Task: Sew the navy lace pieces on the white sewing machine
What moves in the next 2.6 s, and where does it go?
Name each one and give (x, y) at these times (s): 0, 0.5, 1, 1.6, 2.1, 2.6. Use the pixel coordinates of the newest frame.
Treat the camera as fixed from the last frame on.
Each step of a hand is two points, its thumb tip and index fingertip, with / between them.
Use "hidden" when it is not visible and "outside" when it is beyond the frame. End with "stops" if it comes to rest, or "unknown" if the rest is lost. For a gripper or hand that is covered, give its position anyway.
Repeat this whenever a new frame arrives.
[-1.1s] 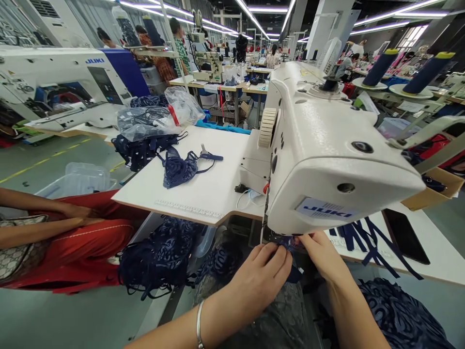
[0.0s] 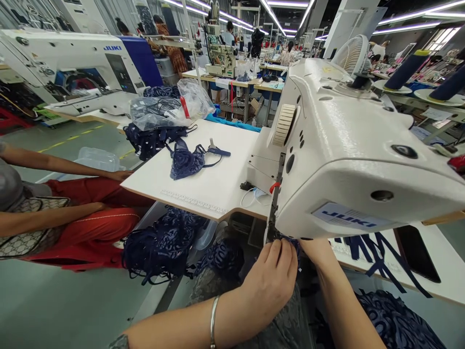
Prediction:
left hand: (291, 265)/(293, 245) (292, 264)/(291, 243) (294, 267)/(289, 244) (294, 265)/(292, 245) (295, 266)/(294, 247) (299, 275)/(288, 249)

